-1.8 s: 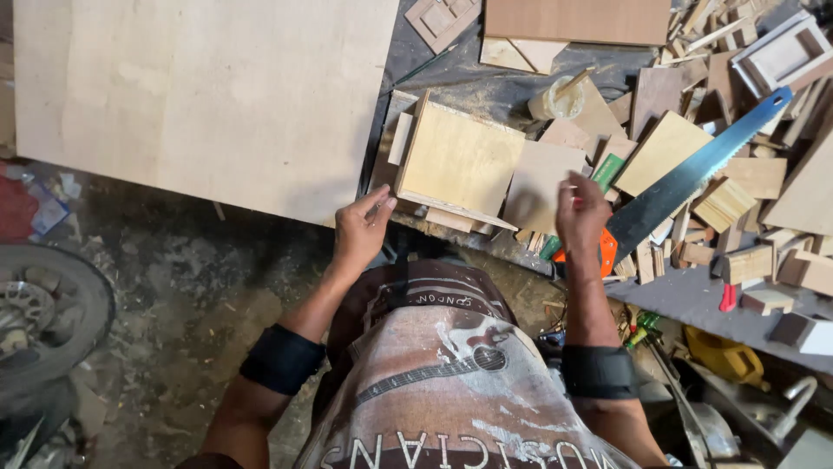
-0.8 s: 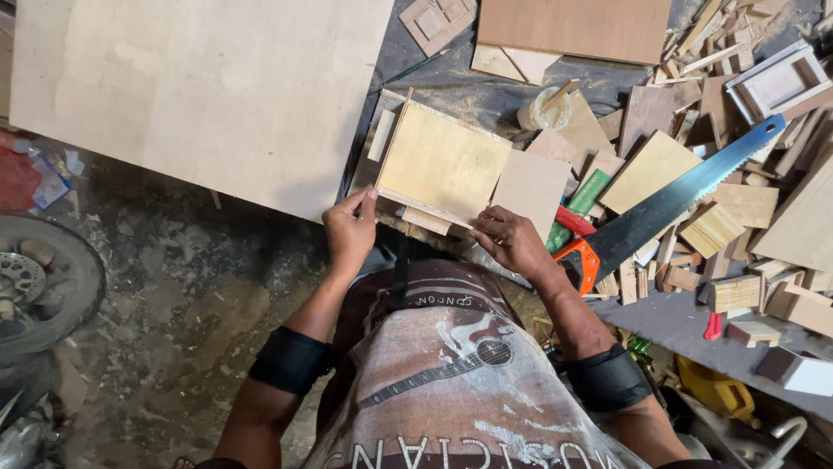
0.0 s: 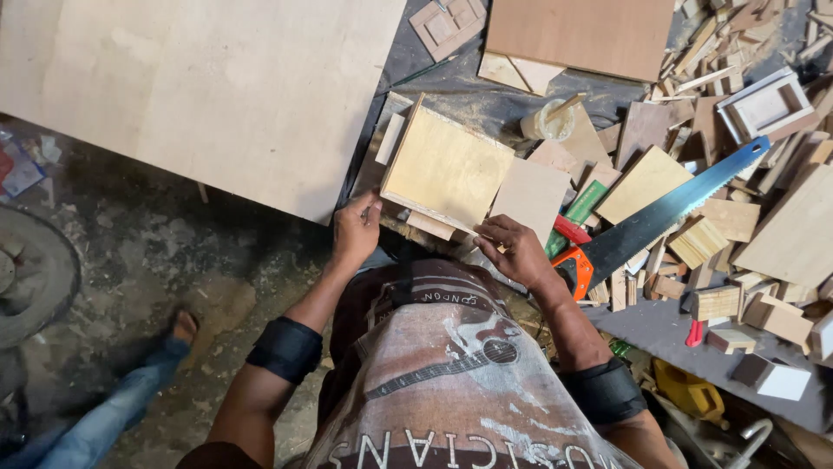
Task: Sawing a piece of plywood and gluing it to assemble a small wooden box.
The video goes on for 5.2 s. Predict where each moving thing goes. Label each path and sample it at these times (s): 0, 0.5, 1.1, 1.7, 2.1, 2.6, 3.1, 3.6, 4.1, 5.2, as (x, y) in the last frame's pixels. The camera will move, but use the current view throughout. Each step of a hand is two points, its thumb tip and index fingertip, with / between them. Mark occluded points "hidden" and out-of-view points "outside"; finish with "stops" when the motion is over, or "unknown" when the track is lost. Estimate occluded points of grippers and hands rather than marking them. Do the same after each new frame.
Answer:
plywood side wall panel with window: (431, 215) (437, 220) (466, 217) (466, 217) (466, 217) (466, 217) (466, 217) (493, 244) (493, 246) (468, 232)
plywood gable wall panel: (401, 146) (401, 146) (401, 146) (428, 151) (432, 148) (437, 142) (442, 145) (458, 176) (458, 176) (440, 150)
left hand: (379, 203)/(379, 188) (389, 205)/(390, 195) (389, 181)/(394, 166) (407, 139)/(418, 125) (421, 147)/(421, 128) (416, 160)/(427, 130) (416, 158)/(431, 135) (423, 214)/(424, 195) (425, 225)/(424, 206) (414, 204)/(430, 186)
right hand: (477, 241)/(475, 230) (487, 240)/(486, 230) (526, 186)/(529, 166) (526, 175)/(529, 155) (530, 175)/(535, 154) (532, 174)/(537, 154) (531, 179)/(538, 159) (547, 255)/(547, 241) (527, 260)/(538, 244) (569, 126)/(567, 150)

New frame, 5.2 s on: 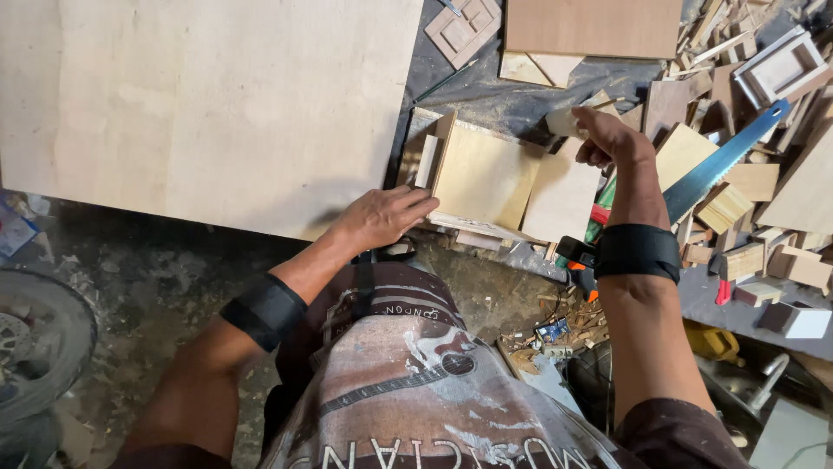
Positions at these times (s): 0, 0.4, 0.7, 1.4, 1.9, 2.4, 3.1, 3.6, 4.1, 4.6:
plywood side wall panel with window: (482, 228) (475, 225) (475, 223) (542, 189) stops
plywood gable wall panel: (441, 156) (431, 154) (426, 152) (441, 144) (451, 153) (458, 152) (457, 142) (454, 141) (457, 137) (455, 127)
left hand: (419, 222)/(433, 203) (417, 217)/(424, 200) (413, 213)/(425, 192) (448, 184)/(454, 179) (464, 191)/(470, 187) (467, 189)/(478, 185) (468, 181)/(476, 179) (463, 178)/(477, 177) (467, 175)/(477, 173) (456, 161)/(467, 159)
right hand: (576, 109)/(578, 130) (562, 104)/(561, 126) (549, 115)/(566, 116) (462, 232)/(469, 219) (418, 212)/(431, 202) (423, 207)/(444, 197) (402, 205)/(445, 204) (402, 205)/(455, 197) (397, 202)/(458, 190) (601, 152)/(623, 134)

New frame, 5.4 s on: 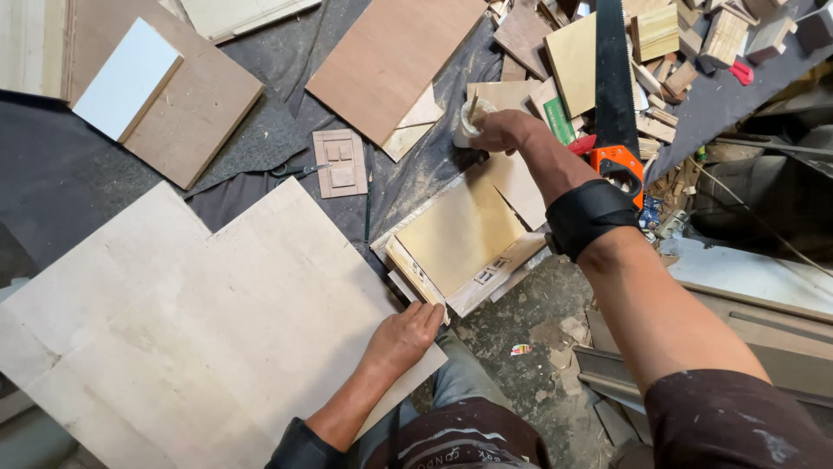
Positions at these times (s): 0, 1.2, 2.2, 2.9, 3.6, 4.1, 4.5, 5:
plywood side wall panel with window: (495, 275) (495, 275) (495, 275) (495, 275) (495, 275) (495, 275) (507, 256) (502, 256)
plywood gable wall panel: (414, 274) (452, 266) (463, 269) (464, 269) (455, 275) (449, 281) (441, 282) (437, 282)
left hand: (428, 323)/(435, 307) (440, 276)/(450, 265) (445, 275)/(451, 269) stops
right hand: (471, 144)/(477, 132) (469, 295)/(467, 275) (448, 287)/(455, 262) (446, 303)/(460, 267) (430, 337)/(462, 280) (457, 321)/(489, 282) (475, 288)/(486, 255) (468, 291)/(471, 259)

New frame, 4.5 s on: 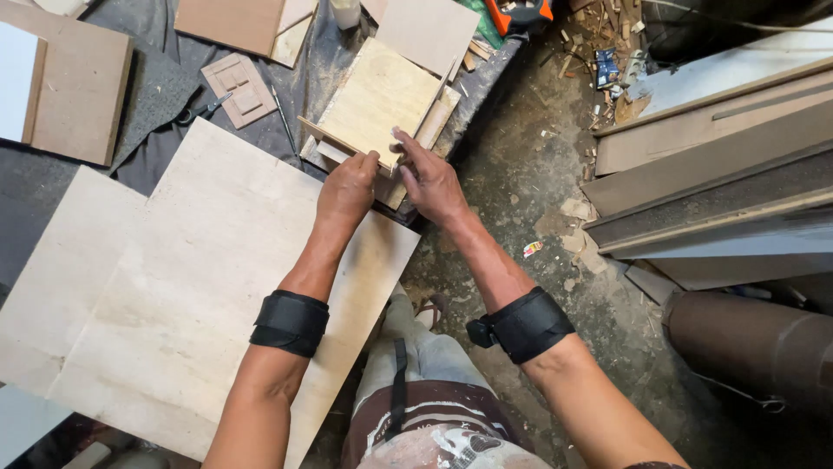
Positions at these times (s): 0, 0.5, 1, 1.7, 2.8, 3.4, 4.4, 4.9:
plywood side wall panel with window: (423, 124) (422, 127) (421, 124) (446, 148) (489, 169) (487, 180) (496, 172) (494, 174)
plywood gable wall panel: (345, 143) (340, 141) (330, 147) (403, 229) stops
left hand: (367, 170)/(374, 160) (371, 173)/(376, 164) (372, 178)/(374, 151) (410, 231)/(395, 220) (433, 236)/(420, 225) (444, 238)/(435, 230) (450, 231)/(448, 234) (450, 233)/(449, 236)
right hand: (403, 168)/(399, 124) (398, 174)/(387, 135) (394, 175)/(385, 141) (418, 196)/(393, 168) (451, 216)/(409, 199) (487, 174)/(449, 151) (533, 146)/(533, 106) (528, 150)/(528, 116)

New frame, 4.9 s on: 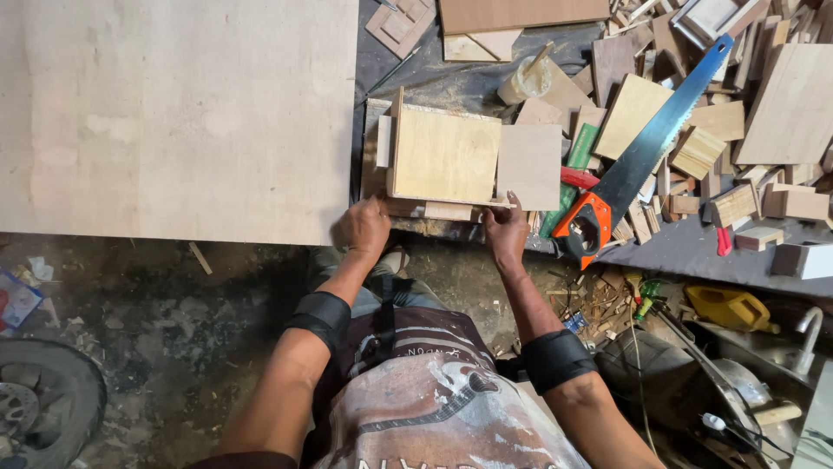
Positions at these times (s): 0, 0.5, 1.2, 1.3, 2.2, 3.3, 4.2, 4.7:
plywood side wall panel with window: (448, 202) (449, 203) (452, 205) (452, 205) (446, 224) (441, 228) (435, 212) (433, 209)
plywood gable wall panel: (394, 141) (394, 141) (394, 141) (394, 141) (397, 158) (384, 171) (380, 155) (376, 154)
left hand: (383, 202)/(379, 204) (386, 203)/(379, 204) (383, 203)/(378, 195) (376, 203)/(373, 189) (363, 173)/(379, 138) (354, 188)/(362, 150) (372, 212)/(361, 194) (366, 208)/(359, 195)
right hand: (488, 209)/(510, 190) (488, 210)/(511, 190) (490, 210)/(511, 189) (487, 212)/(510, 189) (501, 220)/(512, 189) (493, 239)/(500, 194) (478, 217)/(495, 188) (472, 217)/(491, 185)

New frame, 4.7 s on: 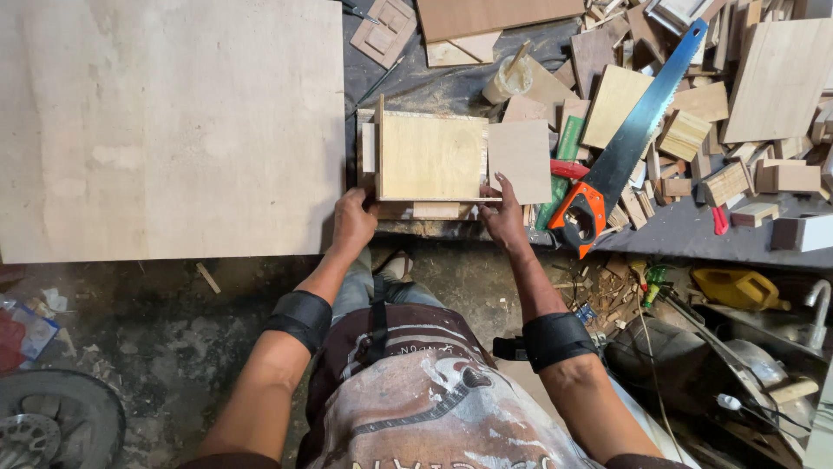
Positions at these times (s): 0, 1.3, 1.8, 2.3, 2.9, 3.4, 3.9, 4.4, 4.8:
plywood side wall panel with window: (440, 201) (432, 195) (438, 196) (439, 194) (443, 197) (447, 196) (448, 198) (454, 211) (454, 211)
plywood gable wall panel: (380, 147) (379, 140) (379, 140) (379, 140) (387, 140) (391, 139) (393, 140) (398, 160) (398, 160)
left hand: (373, 204)/(366, 191) (368, 199)/(367, 184) (370, 200)/(382, 191) (371, 196)/(383, 189) (373, 199)/(394, 185) (378, 190)/(395, 186) (384, 196)/(395, 185) (388, 204)/(389, 182) (344, 234)/(340, 221)
right hand: (480, 206)/(497, 173) (493, 207)/(507, 174) (491, 206)/(505, 173) (487, 209)/(500, 177) (526, 195)/(543, 166) (521, 195)/(538, 166) (523, 196)/(540, 167) (522, 192)/(537, 162) (524, 207)/(538, 182)

